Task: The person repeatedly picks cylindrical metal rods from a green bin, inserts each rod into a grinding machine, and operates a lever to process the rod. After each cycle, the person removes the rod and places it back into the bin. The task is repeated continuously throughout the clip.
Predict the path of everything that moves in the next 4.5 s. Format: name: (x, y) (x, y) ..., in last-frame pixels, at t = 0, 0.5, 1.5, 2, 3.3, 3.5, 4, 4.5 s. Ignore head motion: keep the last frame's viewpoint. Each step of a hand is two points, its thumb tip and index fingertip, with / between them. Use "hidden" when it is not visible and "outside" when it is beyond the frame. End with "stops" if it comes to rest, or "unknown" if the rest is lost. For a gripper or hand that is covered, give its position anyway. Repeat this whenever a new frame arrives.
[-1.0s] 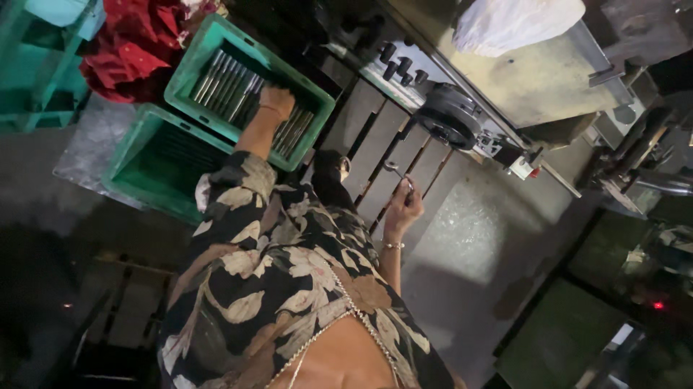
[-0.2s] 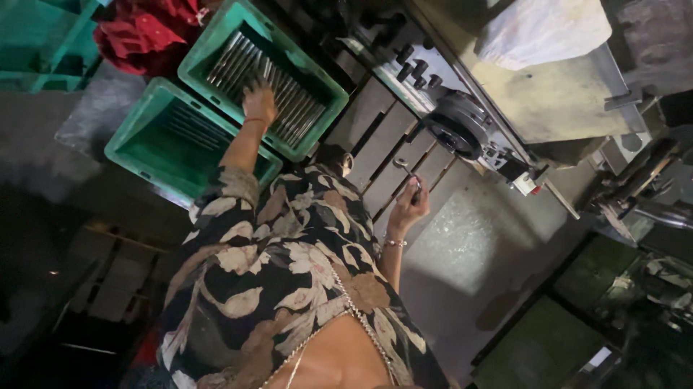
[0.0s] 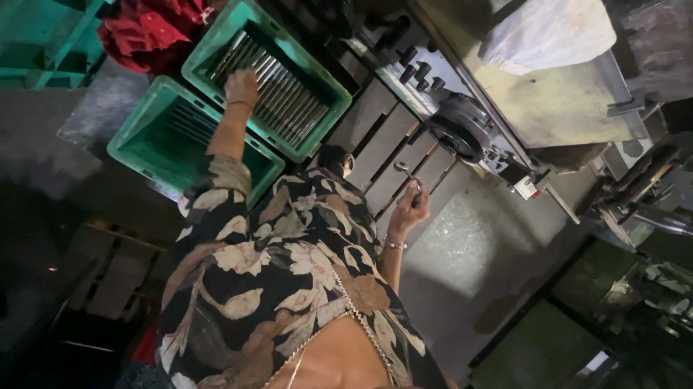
small metal wrench: (416, 183) (415, 182) (417, 183) (416, 187) (399, 162) (415, 149) (487, 168) (518, 193)
cylindrical steel rod: hidden hidden hidden hidden (244, 114) (315, 112) (450, 136) (493, 162)
metal ring clamp: (401, 166) (401, 166) (402, 165) (401, 170) (380, 145) (392, 128) (475, 143) (510, 159)
left hand: (257, 71)/(254, 56) (263, 80)/(260, 45) (292, 99)/(291, 99) (280, 26)/(277, 9) (247, 120)/(244, 114) (329, 112)/(333, 105) (452, 156)/(470, 120) (509, 168)/(516, 149)
right hand: (416, 180)/(417, 174) (416, 180)/(417, 174) (416, 180)/(416, 175) (416, 184)/(417, 180) (397, 159)/(399, 152) (412, 150)/(412, 141) (493, 172)/(490, 161) (528, 192)/(526, 182)

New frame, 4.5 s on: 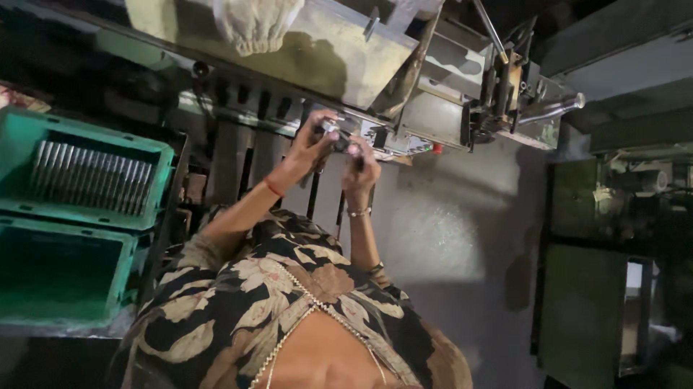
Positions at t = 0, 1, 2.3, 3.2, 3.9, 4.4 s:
small metal wrench: (353, 149) (326, 76) (364, 32) hidden hidden hidden
cylindrical steel rod: (321, 136) (275, 79) (310, 34) outside outside outside
long steel tailstock lever: (489, 27) (489, 27) (489, 27) (483, 10) (482, 31) (479, 32)
metal ring clamp: (328, 125) (292, 45) outside hidden outside outside
left hand: (336, 134)/(333, 115) (311, 53)/(306, 56) (352, 9)/(345, 11) outside outside outside
right hand: (358, 143)/(355, 137) (323, 79)/(329, 80) (352, 43)/(355, 58) (497, 2)/(511, 4) (513, 35)/(511, 59) (509, 40)/(506, 59)

